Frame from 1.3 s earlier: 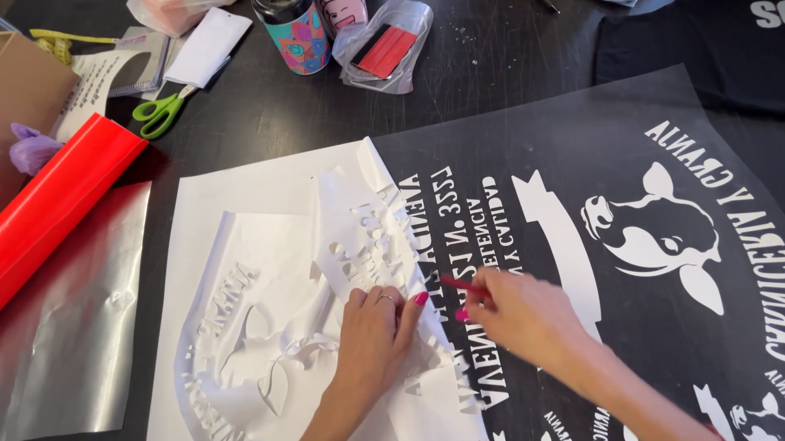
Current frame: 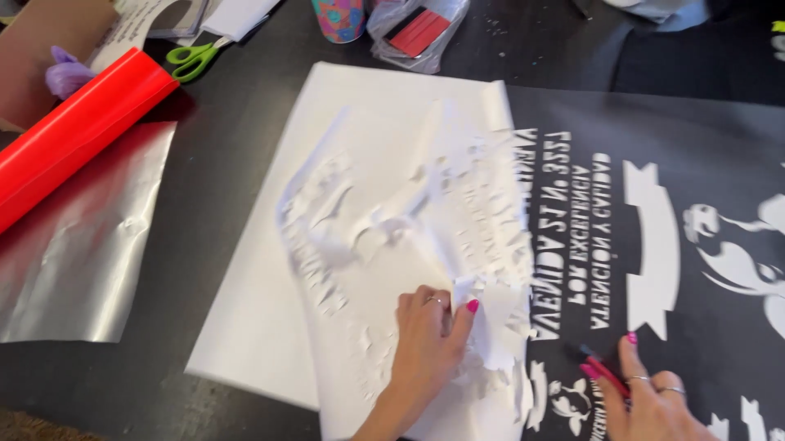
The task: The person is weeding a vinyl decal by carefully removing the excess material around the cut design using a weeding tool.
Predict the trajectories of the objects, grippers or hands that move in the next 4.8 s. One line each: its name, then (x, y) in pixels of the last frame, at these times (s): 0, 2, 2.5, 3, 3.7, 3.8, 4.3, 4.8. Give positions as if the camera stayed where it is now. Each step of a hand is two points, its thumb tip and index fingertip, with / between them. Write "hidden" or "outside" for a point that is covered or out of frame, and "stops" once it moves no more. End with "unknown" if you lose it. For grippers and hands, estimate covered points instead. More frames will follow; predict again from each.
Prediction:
red utility knife: (604, 372) (534, 349) (524, 334) (521, 336) (647, 283) (659, 299) (578, 260) (568, 278)
vinyl decal sheet with cow design: (589, 263) (539, 264) stops
white excess vinyl: (411, 245) (364, 265) (364, 250) (364, 248) (365, 242) (365, 239) stops
left hand: (471, 306)/(450, 334) (427, 300)/(406, 290) (458, 274)/(452, 279) (445, 274)/(433, 282) (472, 270)/(442, 246) (477, 262)/(457, 236) (473, 257)/(461, 252) (469, 263)/(461, 252)
right hand: (600, 382)/(631, 338) (557, 348)/(509, 293) (540, 335)/(495, 281) (544, 337)/(501, 282) (611, 265)/(581, 291) (661, 260)/(593, 250) (556, 252)/(557, 249) (540, 271)/(547, 268)

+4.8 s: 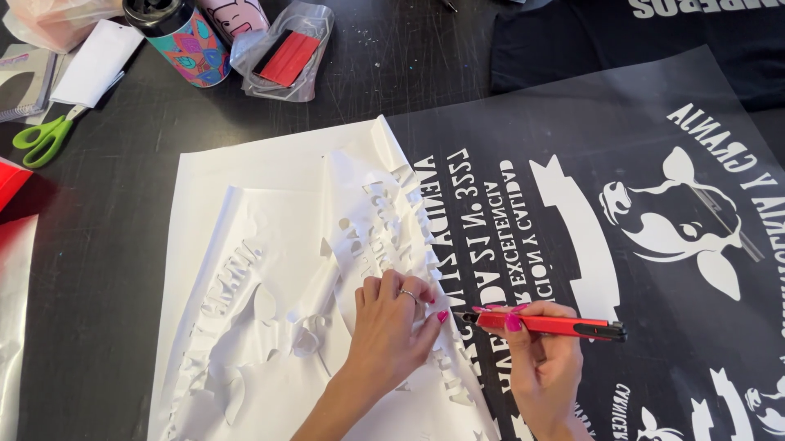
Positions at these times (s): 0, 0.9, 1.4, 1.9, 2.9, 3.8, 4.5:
red utility knife: (545, 325) (542, 320) (544, 319) (555, 317) (600, 370) (574, 378) (662, 356)
white excess vinyl: (313, 312) (313, 313) (314, 313) (313, 318) (315, 345) (321, 351) (320, 351)
left hand: (438, 313)/(428, 302) (432, 314)/(430, 306) (425, 324)/(427, 311) (425, 324)/(428, 310) (471, 393)/(459, 395) (465, 388)/(457, 416) (475, 390)/(455, 410)
right hand: (513, 321)/(520, 313) (513, 317)/(518, 311) (518, 315)/(521, 309) (525, 309)/(525, 307) (578, 370)/(576, 360) (551, 378)/(546, 371) (666, 358)/(659, 349)

